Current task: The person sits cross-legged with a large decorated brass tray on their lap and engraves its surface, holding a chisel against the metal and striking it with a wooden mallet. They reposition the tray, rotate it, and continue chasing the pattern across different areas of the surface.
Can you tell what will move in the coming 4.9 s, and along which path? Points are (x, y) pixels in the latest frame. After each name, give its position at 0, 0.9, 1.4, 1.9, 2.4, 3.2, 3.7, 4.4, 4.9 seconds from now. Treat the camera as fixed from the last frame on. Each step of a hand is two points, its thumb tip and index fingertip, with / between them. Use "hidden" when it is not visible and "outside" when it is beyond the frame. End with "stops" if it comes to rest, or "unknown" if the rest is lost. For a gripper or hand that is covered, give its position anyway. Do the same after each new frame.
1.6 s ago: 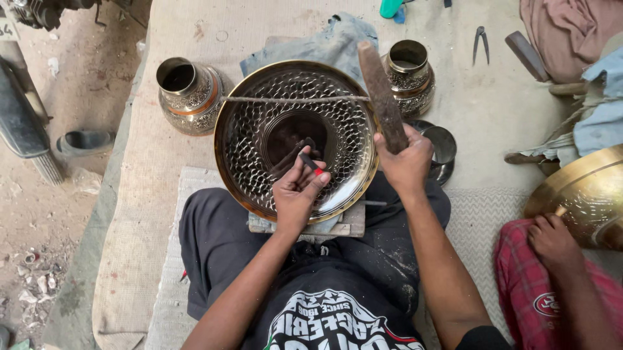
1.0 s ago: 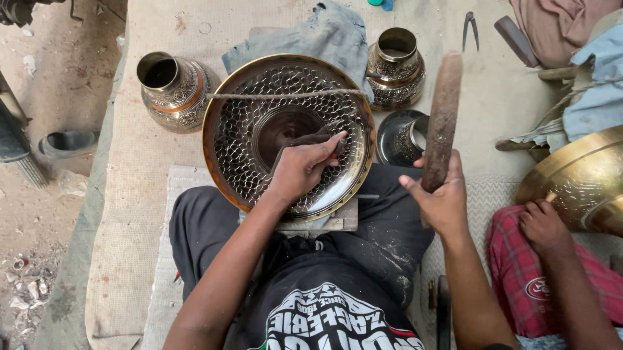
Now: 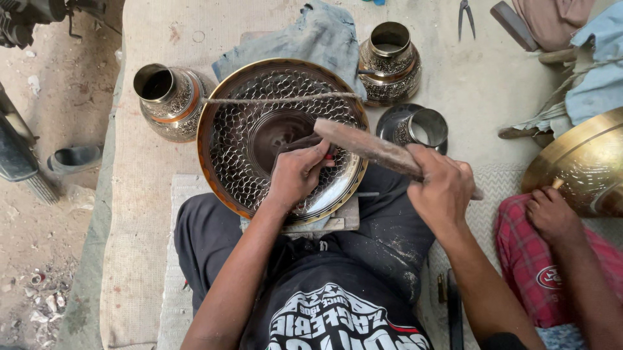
wooden mallet stick: (389, 156) (398, 146) (398, 154) (404, 153) (386, 150) (389, 156) (382, 166) (405, 145) (398, 124)
left hand: (326, 162)/(336, 132) (318, 165)/(337, 138) (323, 161)/(335, 135) (325, 170)/(340, 141) (329, 168)/(337, 145) (328, 168)/(340, 146) (327, 168)/(340, 146) (327, 163)/(321, 129) (331, 171)/(330, 147)
right hand: (410, 172)/(410, 146) (408, 182)/(412, 160) (418, 176)/(417, 154) (428, 178)/(427, 153) (419, 180)/(411, 150) (410, 187)/(408, 169) (408, 194)/(406, 169) (421, 182)/(425, 163) (414, 159)/(417, 131)

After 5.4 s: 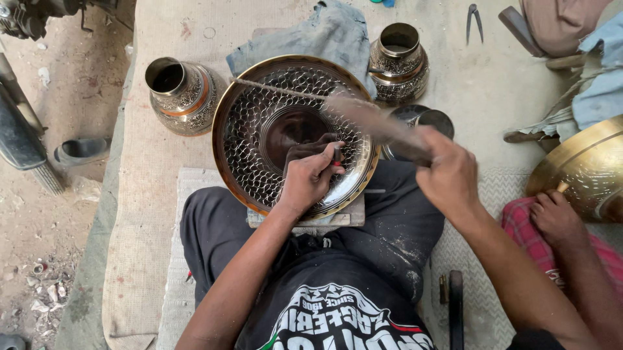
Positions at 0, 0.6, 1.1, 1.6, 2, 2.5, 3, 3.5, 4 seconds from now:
small chisel with red band: (337, 157) (337, 159) (337, 158) (325, 146) (330, 154) stops
wooden mallet stick: (387, 132) (403, 131) (399, 152) (413, 127) (432, 106) (383, 145) (380, 140) (379, 144) (384, 148)
left hand: (338, 167)/(339, 148) (338, 168)/(342, 144) (337, 166)/(342, 144) (329, 159)/(328, 125) (334, 166)/(333, 139) (331, 167)/(334, 141) (330, 169)/(335, 143) (326, 169)/(334, 142) (331, 164)/(336, 134)
right hand: (424, 158)/(413, 130) (426, 166)/(420, 135) (425, 167)/(419, 138) (412, 167)/(428, 154) (409, 147)/(417, 128) (415, 161)/(403, 137) (417, 169)/(406, 140) (416, 172)/(406, 142) (412, 167)/(406, 144)

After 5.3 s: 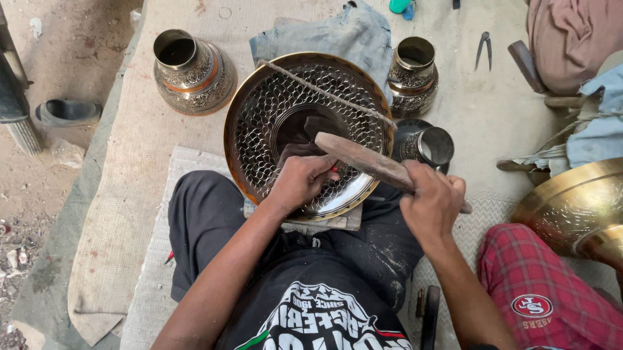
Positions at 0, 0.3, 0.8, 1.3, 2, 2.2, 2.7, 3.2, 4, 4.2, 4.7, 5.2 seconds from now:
small chisel with red band: (335, 167) (337, 165) (335, 165) (332, 166) (330, 168) (331, 169) (331, 169) (331, 169) (317, 146) (337, 143) (350, 156) (352, 158)
wooden mallet stick: (382, 168) (401, 150) (385, 167) (396, 153) (379, 158) (378, 159) (400, 152) (384, 164) (400, 102) (434, 134) (411, 151) (416, 149)
left hand: (335, 176)/(344, 152) (336, 176)/(344, 151) (336, 174)/(344, 148) (334, 177)/(340, 149) (333, 179)/(337, 159) (333, 179)/(338, 159) (331, 178)/(339, 155) (327, 177)/(340, 155) (328, 160)/(319, 128) (340, 158)/(339, 122) (343, 168)/(362, 138) (341, 166)/(361, 141)
right hand: (406, 185)/(407, 163) (406, 185)/(407, 163) (406, 184)/(407, 162) (425, 178)/(422, 148) (410, 181)/(402, 154) (407, 182)/(402, 156) (403, 189)/(404, 167) (408, 192)/(407, 164) (385, 142)/(396, 140) (404, 166)/(414, 158) (416, 184)/(432, 165) (418, 186)/(425, 161)

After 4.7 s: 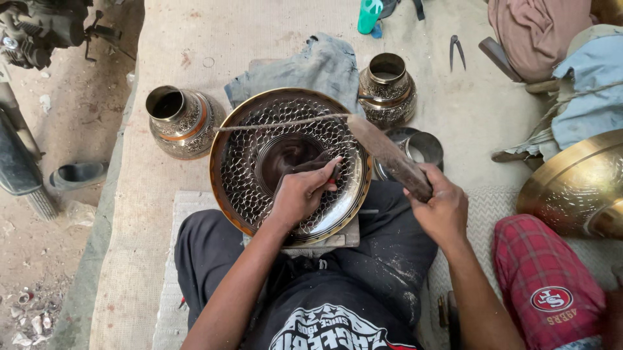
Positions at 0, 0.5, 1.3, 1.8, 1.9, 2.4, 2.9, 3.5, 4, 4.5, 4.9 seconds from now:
wooden mallet stick: (392, 160) (394, 158) (394, 169) (385, 186) (396, 168) (400, 150) (394, 147) (367, 161) (417, 201) (417, 176) (389, 190)
left hand: (329, 187)/(340, 157) (327, 186)/(340, 160) (323, 187)/(339, 160) (329, 188)/(341, 158) (329, 187)/(340, 156) (332, 179)/(334, 149) (328, 178)/(332, 154) (329, 180)/(335, 157) (335, 189)/(345, 155) (328, 195)/(349, 169) (329, 195)/(346, 173)
right hand: (403, 191)/(414, 170) (404, 192)/(405, 168) (403, 203)/(406, 177) (405, 204)/(407, 180) (404, 202)/(408, 179) (426, 176)/(424, 150) (397, 164)/(397, 142) (395, 177)/(390, 156) (393, 230)/(405, 213) (403, 210)/(418, 191) (403, 217)/(409, 196)

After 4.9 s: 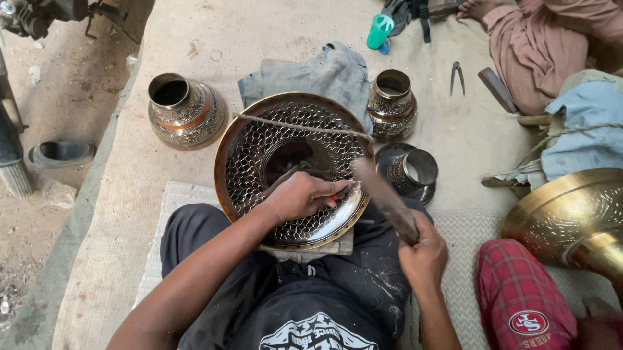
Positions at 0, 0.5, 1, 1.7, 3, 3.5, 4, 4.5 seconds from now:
wooden mallet stick: (387, 204) (385, 212) (400, 210) (384, 215) (391, 185) (376, 187) (389, 178) (371, 195)
left hand: (330, 204)/(350, 184) (328, 203)/(351, 183) (322, 201)/(350, 183) (323, 201)/(350, 183) (326, 203)/(338, 172) (328, 203)/(337, 175) (328, 205)/(338, 176) (316, 207)/(338, 178)
right hand: (399, 232)/(406, 212) (400, 243)/(407, 218) (398, 244)/(406, 223) (398, 244)/(405, 224) (416, 207)/(414, 182) (403, 209)/(402, 181) (397, 211)/(398, 186) (394, 218)/(397, 192)

